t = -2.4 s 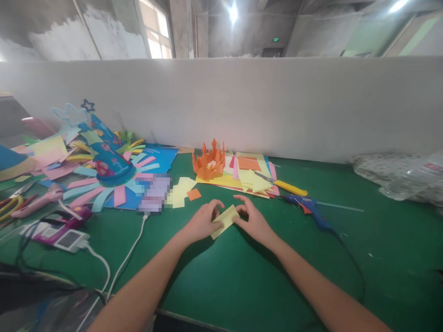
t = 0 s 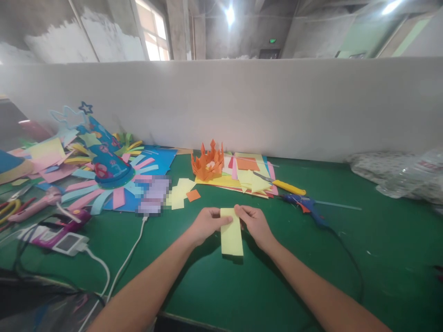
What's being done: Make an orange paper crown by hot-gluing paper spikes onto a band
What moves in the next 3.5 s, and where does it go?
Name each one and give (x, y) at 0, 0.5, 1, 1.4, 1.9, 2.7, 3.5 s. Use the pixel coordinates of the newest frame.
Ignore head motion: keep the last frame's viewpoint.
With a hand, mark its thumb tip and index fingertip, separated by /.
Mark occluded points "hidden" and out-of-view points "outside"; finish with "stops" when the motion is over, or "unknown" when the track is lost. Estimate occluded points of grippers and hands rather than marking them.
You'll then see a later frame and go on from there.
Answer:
folded pale yellow paper: (231, 231) (228, 223) (219, 215) (205, 201) (224, 217) (225, 220) (229, 219)
left hand: (234, 218)/(234, 220) (228, 210)/(227, 212) (222, 203)/(221, 204) (204, 191)/(206, 190) (226, 206)/(225, 207) (226, 209)/(228, 206) (229, 232)/(230, 200)
right hand: (236, 205)/(239, 222) (229, 213)/(234, 222) (227, 219)/(232, 227) (230, 224)/(232, 229) (228, 228)/(217, 230) (230, 231)/(221, 229) (233, 224)/(226, 224)

